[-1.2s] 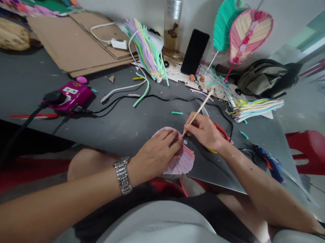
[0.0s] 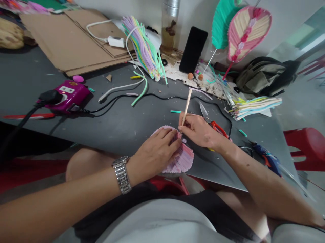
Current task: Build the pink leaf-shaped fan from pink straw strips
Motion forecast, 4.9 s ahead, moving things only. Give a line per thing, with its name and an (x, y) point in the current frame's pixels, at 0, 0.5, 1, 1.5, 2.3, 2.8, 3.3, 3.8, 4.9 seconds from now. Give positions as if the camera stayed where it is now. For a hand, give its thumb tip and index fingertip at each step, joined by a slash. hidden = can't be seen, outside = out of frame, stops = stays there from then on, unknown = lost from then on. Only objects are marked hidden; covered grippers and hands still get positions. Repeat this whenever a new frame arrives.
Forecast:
pink leaf-shaped fan: (178, 155) (178, 155) (178, 155) (172, 152) (167, 173) (176, 182) (163, 183) (156, 190) (150, 185)
wooden stick: (186, 110) (199, 115) (199, 115) (204, 108) (202, 119) stops
left hand: (180, 153)/(182, 142) (178, 152)/(183, 139) (178, 152)/(183, 142) (174, 135)/(174, 125) (171, 155)/(176, 145) (180, 148)/(176, 152) (156, 150)/(155, 154) (142, 156)/(142, 162) (134, 152)/(135, 156)
right hand: (180, 127)/(183, 131) (184, 126)/(187, 128) (183, 126)/(185, 128) (188, 118)/(192, 120) (182, 155)/(183, 152) (188, 159)/(188, 153) (174, 158)/(173, 153) (164, 164)/(166, 163) (155, 161)/(159, 162)

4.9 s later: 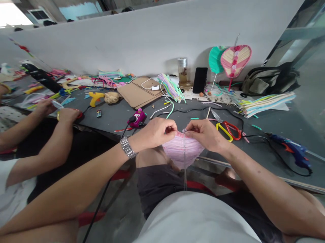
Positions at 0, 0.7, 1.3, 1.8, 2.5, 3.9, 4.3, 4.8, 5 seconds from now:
pink leaf-shaped fan: (183, 148) (182, 149) (181, 149) (183, 146) (189, 147) (200, 153) (197, 152) (201, 149) (197, 148)
left hand: (174, 132)/(174, 135) (175, 131)/(174, 135) (173, 132)/(173, 135) (179, 131)/(180, 133) (187, 127)/(185, 130) (191, 150)/(192, 152) (189, 145)/(191, 141) (193, 132)/(194, 131) (191, 135)/(191, 132)
right hand: (184, 134)/(186, 136) (184, 134)/(185, 136) (183, 134)/(184, 136) (194, 129)/(192, 130) (201, 130)/(204, 126) (206, 165)/(201, 156) (211, 162)/(205, 157) (227, 146)/(225, 148) (230, 149)/(228, 146)

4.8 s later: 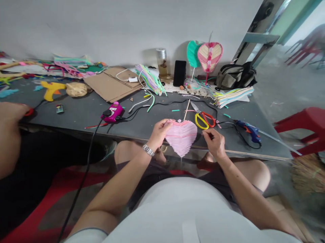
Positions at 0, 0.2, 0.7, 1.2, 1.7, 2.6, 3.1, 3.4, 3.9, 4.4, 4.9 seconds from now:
pink leaf-shaped fan: (181, 137) (178, 136) (178, 137) (178, 138) (177, 137) (176, 141) (177, 141) (178, 140) (180, 141) stops
short pink straw strip: (218, 124) (218, 124) (218, 124) (220, 126) (220, 127) (174, 126) (176, 127) (180, 118) (187, 121) stops
left hand: (173, 122)/(174, 122) (171, 125)/(171, 123) (170, 126)/(170, 124) (171, 126)/(171, 124) (171, 125)/(171, 124) (171, 123)/(173, 124) (172, 123)/(173, 126) (172, 124)/(172, 125) (169, 125)/(169, 128) (171, 126)/(171, 128) (174, 126)/(175, 124)
right hand: (203, 133)/(202, 134) (206, 135)/(204, 133) (209, 136)/(207, 131) (222, 129)/(221, 128) (222, 130)/(223, 132) (179, 128)/(174, 129) (181, 128)/(180, 129) (189, 122)/(187, 126) (193, 110)/(191, 111) unknown

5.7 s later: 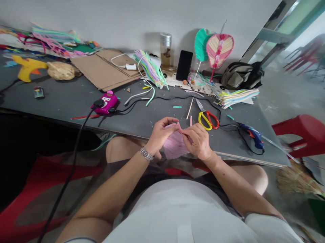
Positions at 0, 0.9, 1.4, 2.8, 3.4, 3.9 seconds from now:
left hand: (180, 127)/(178, 122) (179, 127)/(180, 126) (178, 126)/(178, 126) (179, 127)/(179, 126) (174, 127)/(174, 130) (176, 127)/(175, 129)

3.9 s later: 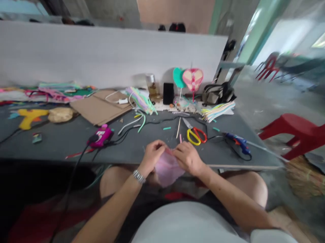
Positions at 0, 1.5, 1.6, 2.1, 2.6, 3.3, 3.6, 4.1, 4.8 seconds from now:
right hand: (174, 156)/(173, 158) (174, 155)/(168, 155) (173, 155)/(168, 155) (174, 156)/(168, 157) (173, 157)/(171, 157) (175, 157)/(176, 159) (179, 155)/(175, 158) (177, 158)/(177, 153) (179, 154)/(179, 156)

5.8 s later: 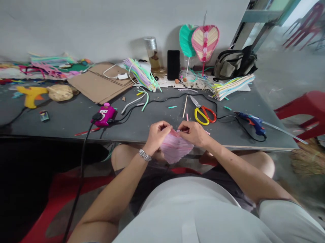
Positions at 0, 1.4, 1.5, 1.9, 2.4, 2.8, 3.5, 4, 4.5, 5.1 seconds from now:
left hand: (171, 127)/(170, 131) (172, 132)/(169, 135) (172, 132)/(169, 135) (169, 132)/(169, 134) (169, 133)/(169, 134) (168, 133)/(169, 131) (167, 136)/(171, 133) (168, 137)/(168, 136) stops
right hand: (180, 133)/(179, 132) (179, 136)/(176, 136) (179, 137)/(175, 136) (180, 137)/(176, 137) (181, 138)/(175, 136) (179, 138)/(177, 138) (178, 138)/(177, 139) (178, 138)/(175, 139) stops

